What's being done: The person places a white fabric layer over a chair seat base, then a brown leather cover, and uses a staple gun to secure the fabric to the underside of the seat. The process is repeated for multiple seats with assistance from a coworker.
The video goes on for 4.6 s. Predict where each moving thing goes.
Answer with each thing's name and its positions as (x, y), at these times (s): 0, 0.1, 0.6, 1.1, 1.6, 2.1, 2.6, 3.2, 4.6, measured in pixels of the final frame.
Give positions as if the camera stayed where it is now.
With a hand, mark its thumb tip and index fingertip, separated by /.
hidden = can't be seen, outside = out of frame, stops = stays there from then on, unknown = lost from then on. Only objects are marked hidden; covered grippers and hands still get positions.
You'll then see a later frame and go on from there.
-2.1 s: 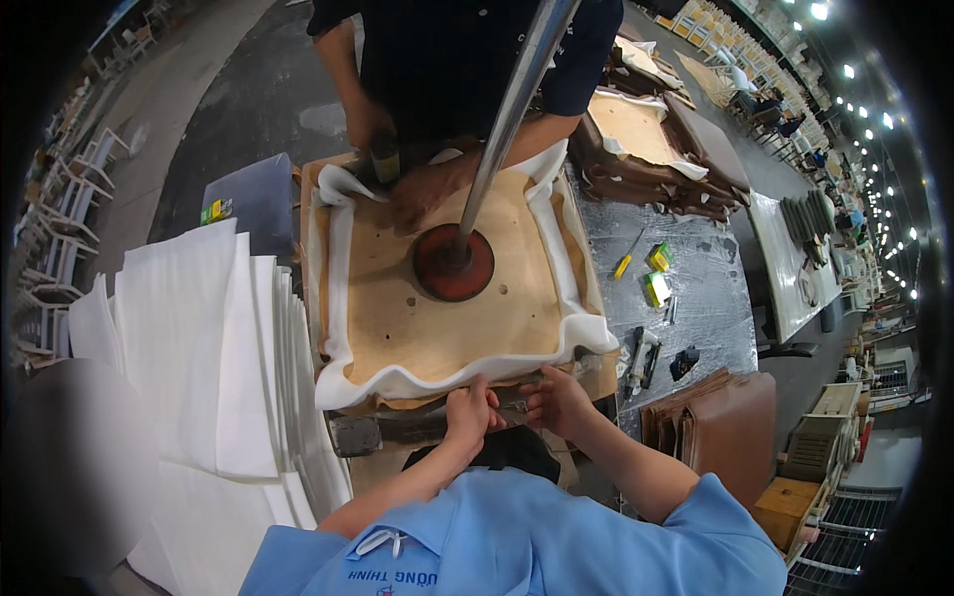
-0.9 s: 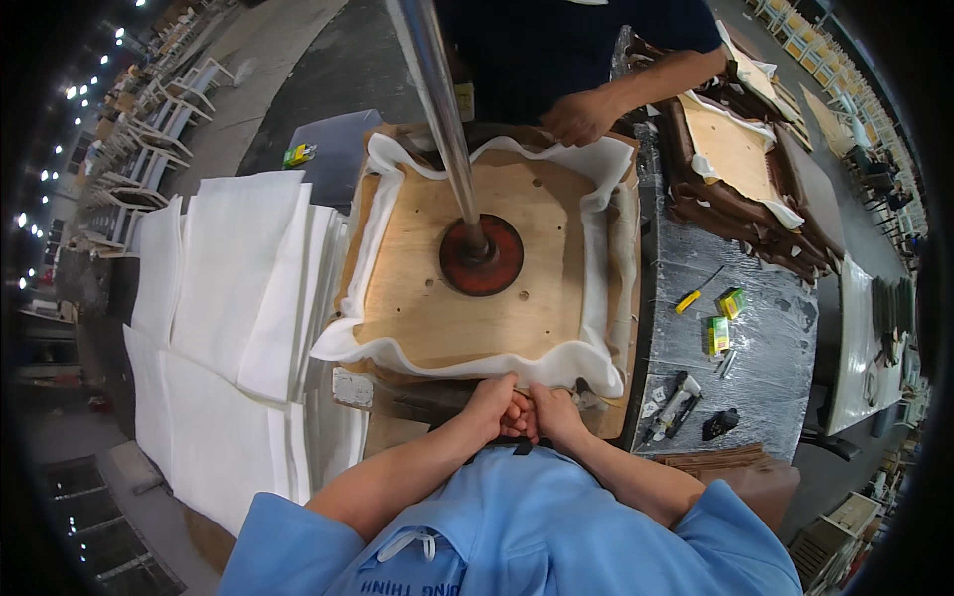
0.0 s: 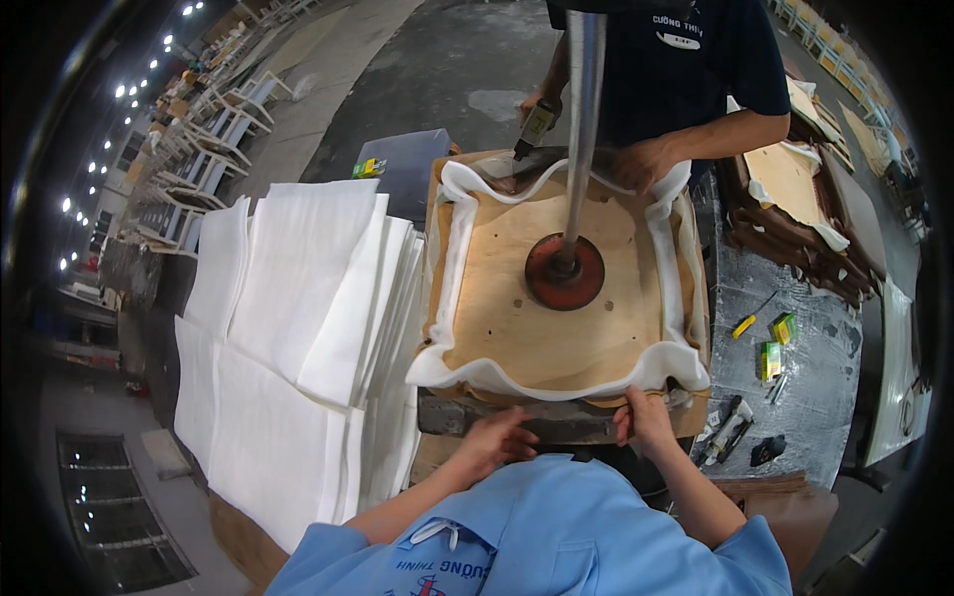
left hand: (520, 411)/(528, 419) (466, 404)/(475, 409) (452, 388)/(452, 390) (478, 388)/(486, 416) (494, 381)/(496, 403) (482, 390)/(481, 425) (486, 376)/(488, 412) (527, 389)/(544, 423) (512, 390)/(529, 412)
right hand: (631, 385)/(617, 418) (639, 383)/(623, 414) (524, 404)/(501, 418) (519, 382)/(488, 407) (515, 379)/(492, 413) (503, 396)/(494, 430) (577, 398)/(550, 415) (583, 379)/(566, 409) (625, 397)/(599, 406)

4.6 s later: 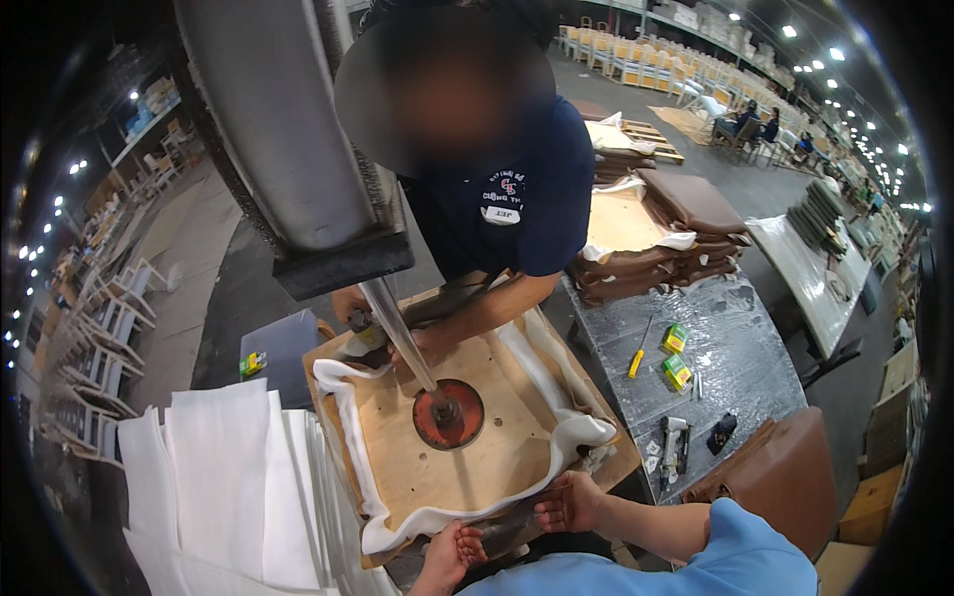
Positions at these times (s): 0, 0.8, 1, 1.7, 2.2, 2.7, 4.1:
wooden chair seat with white padding and brown leather cover: (450, 426) (449, 425) (449, 425) (451, 427) (457, 427) (483, 421) (457, 427)
grey pneumatic staple gun: (674, 446) (674, 446) (674, 446) (674, 446) (674, 446) (674, 446) (676, 468)
left hand: (454, 520)/(477, 532) (504, 499)/(525, 513) (504, 499)/(524, 518) (519, 480)/(551, 489) (523, 491)/(548, 511) (562, 502)/(554, 487) (560, 484)/(546, 477)
right hand: (552, 481)/(534, 499) (535, 484)/(540, 507) (536, 484)/(541, 506) (557, 451)/(561, 484) (561, 464)/(570, 490) (630, 461)/(622, 475) (659, 477)/(666, 463)

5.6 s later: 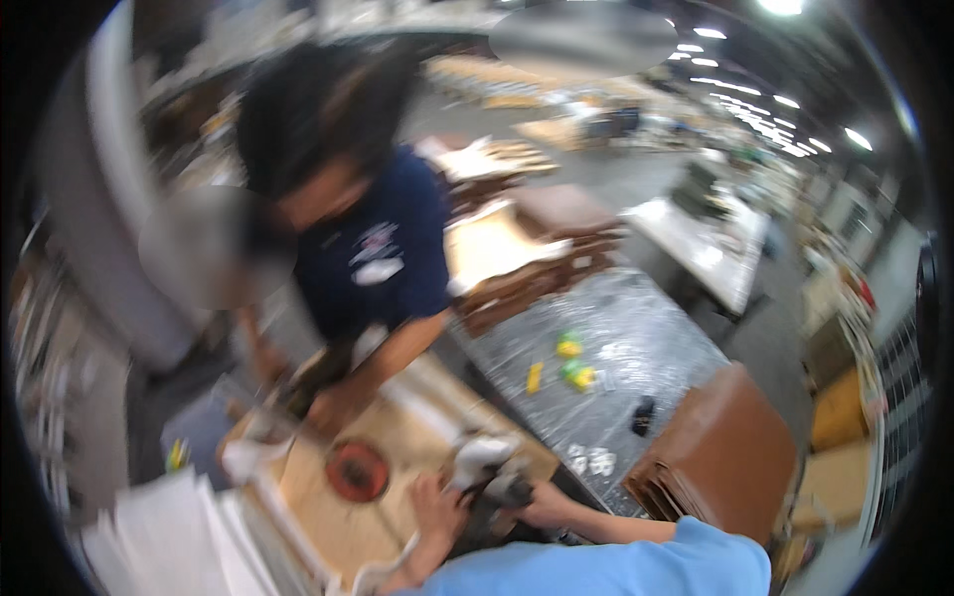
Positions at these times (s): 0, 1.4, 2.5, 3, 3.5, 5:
grey pneumatic staple gun: (504, 495) (498, 470) (489, 469) (487, 475) (487, 476) (501, 492)
left hand: (472, 500)/(459, 493) (474, 489)/(469, 484) (469, 491)/(463, 491) (471, 494)/(462, 494) (467, 490)/(463, 491) (430, 569)/(423, 562)
right hand: (501, 513)/(501, 494) (492, 490)/(493, 481) (484, 487)/(490, 480) (478, 492)/(485, 483) (480, 494)/(490, 489) (491, 511)/(490, 492)

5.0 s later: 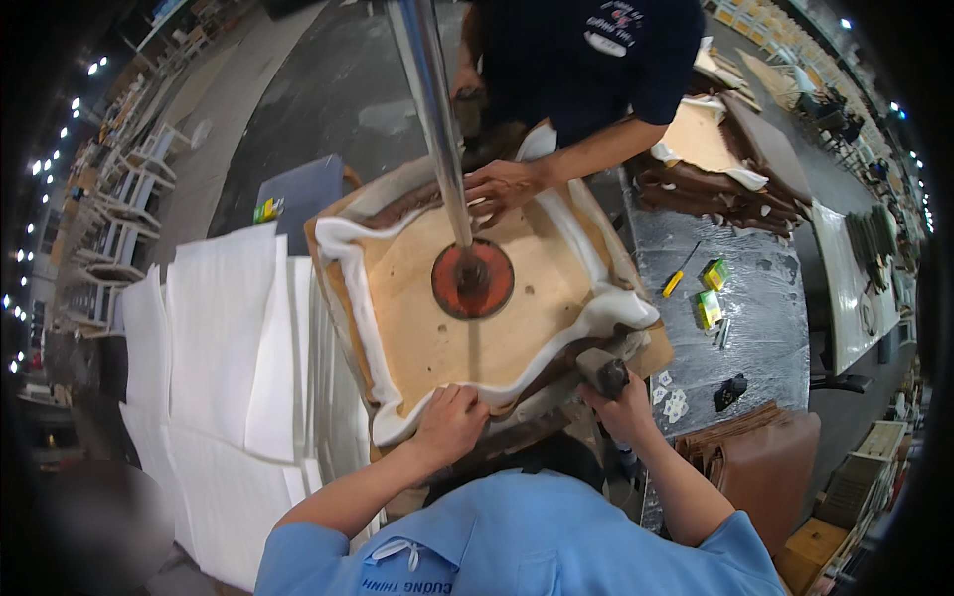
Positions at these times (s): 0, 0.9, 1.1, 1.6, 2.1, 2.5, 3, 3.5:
grey pneumatic staple gun: (605, 378) (619, 389) (577, 425) (566, 418) (550, 408) (543, 408) (601, 416) (627, 390)
left hand: (481, 421)/(480, 411) (501, 414)/(489, 409) (503, 410)/(493, 406) (509, 404)/(499, 402) (511, 398)/(503, 398) (512, 400)/(505, 399) (532, 385)/(530, 371) (571, 361)/(554, 352)
right hand: (582, 392)/(590, 371) (590, 398)/(602, 389) (552, 435)/(561, 423) (536, 431)/(547, 425) (522, 421)/(533, 419) (515, 419)/(528, 400) (568, 422)/(579, 410) (602, 399)/(610, 382)

